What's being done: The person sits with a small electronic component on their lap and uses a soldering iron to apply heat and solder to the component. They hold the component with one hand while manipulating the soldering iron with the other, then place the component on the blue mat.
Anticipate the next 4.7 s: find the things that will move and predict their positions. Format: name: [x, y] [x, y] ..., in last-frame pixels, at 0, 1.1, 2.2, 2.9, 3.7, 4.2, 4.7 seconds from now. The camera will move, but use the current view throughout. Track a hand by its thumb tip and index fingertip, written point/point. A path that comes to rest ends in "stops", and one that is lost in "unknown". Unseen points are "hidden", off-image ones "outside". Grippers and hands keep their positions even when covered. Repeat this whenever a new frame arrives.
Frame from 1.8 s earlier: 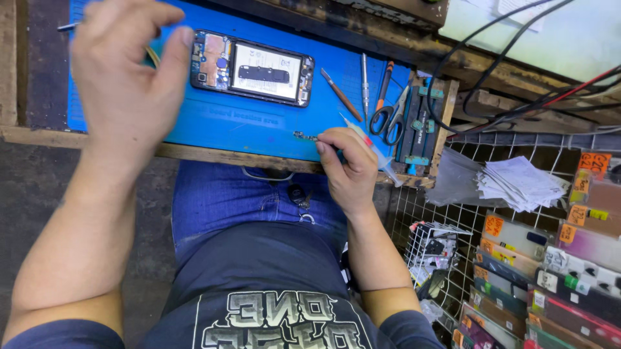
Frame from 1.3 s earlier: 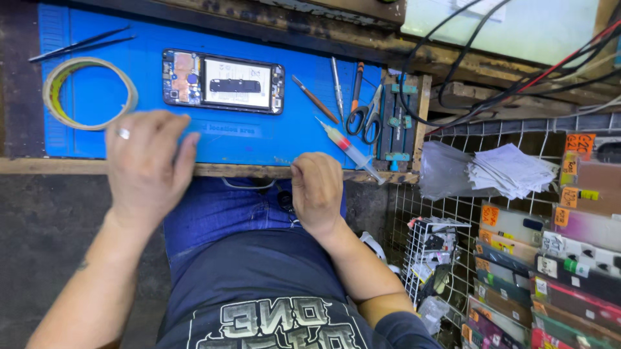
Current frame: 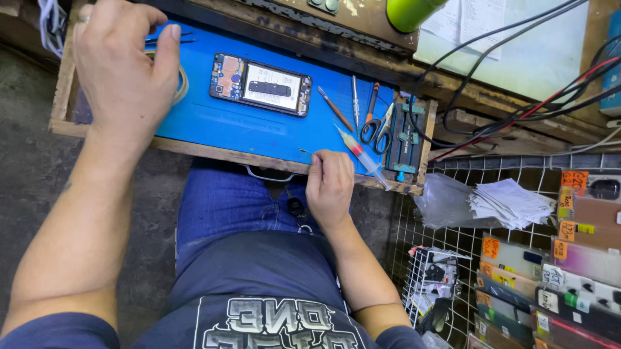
small circuit board: [307, 151] [287, 198] [328, 146] [335, 124] [319, 133] [319, 129] [319, 164]
wide wooden drawer lined with a blue mat: [247, 102] [228, 131] [242, 89] [245, 69] [226, 84] [235, 80] [244, 108]
wooden drawer with plastic box and blue cloth: hidden hidden hidden [232, 138] [216, 183] [222, 180] hidden
left hand: [168, 51]/[162, 46] [208, 214]/[209, 196] [224, 160]/[224, 138] [243, 153]/[244, 135] [223, 235]/[219, 218] [232, 227]/[228, 209] [226, 200]/[221, 181]
right hand: [314, 158]/[314, 157] [296, 204]/[298, 205] [341, 150]/[344, 150] [348, 129]/[351, 127] [331, 142]/[333, 142] [325, 138]/[327, 137] [328, 168]/[331, 167]

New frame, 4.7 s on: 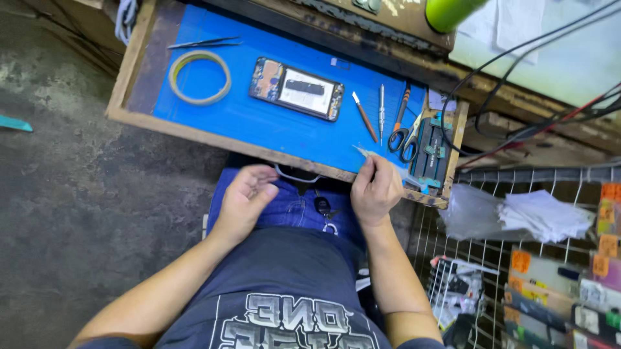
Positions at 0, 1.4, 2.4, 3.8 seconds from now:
small circuit board: [362, 151] [352, 190] [349, 186] [320, 180]
wide wooden drawer lined with a blue mat: [291, 102] [273, 132] [301, 85] [301, 85]
left hand: [277, 177]/[273, 161] [252, 185]/[261, 174] [295, 164]/[276, 125] [307, 193]/[293, 187]
right hand: [371, 156]/[374, 154] [354, 198]/[362, 199] [353, 190]/[354, 189] [325, 174]/[324, 173]

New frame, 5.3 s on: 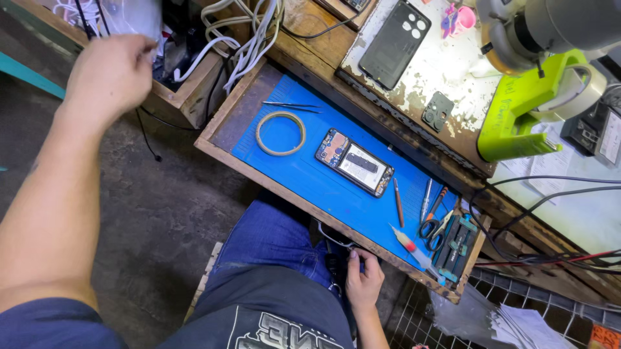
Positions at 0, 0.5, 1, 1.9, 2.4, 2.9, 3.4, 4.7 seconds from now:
small circuit board: [350, 248] [348, 257] [342, 249] [353, 257] [360, 268] [357, 272] [363, 276] [389, 282]
wooden drawer with cables and white bag: [121, 44] [142, 45] [142, 45] [142, 45] [142, 45] [142, 45] [142, 45] hidden
left hand: [160, 48]/[159, 37] [206, 45]/[200, 18] [173, 24]/[150, 10] [219, 41]/[209, 42] [243, 82]/[226, 43] [200, 133]/[190, 114] [267, 254]/[263, 229] [357, 211]/[369, 191]
right hand: [354, 247]/[355, 245] [353, 258]/[354, 257] [347, 249]/[348, 248] [360, 253]/[362, 250] [366, 271]/[367, 269] [363, 270]/[363, 269] [367, 270]/[367, 268] [389, 294]/[394, 291]

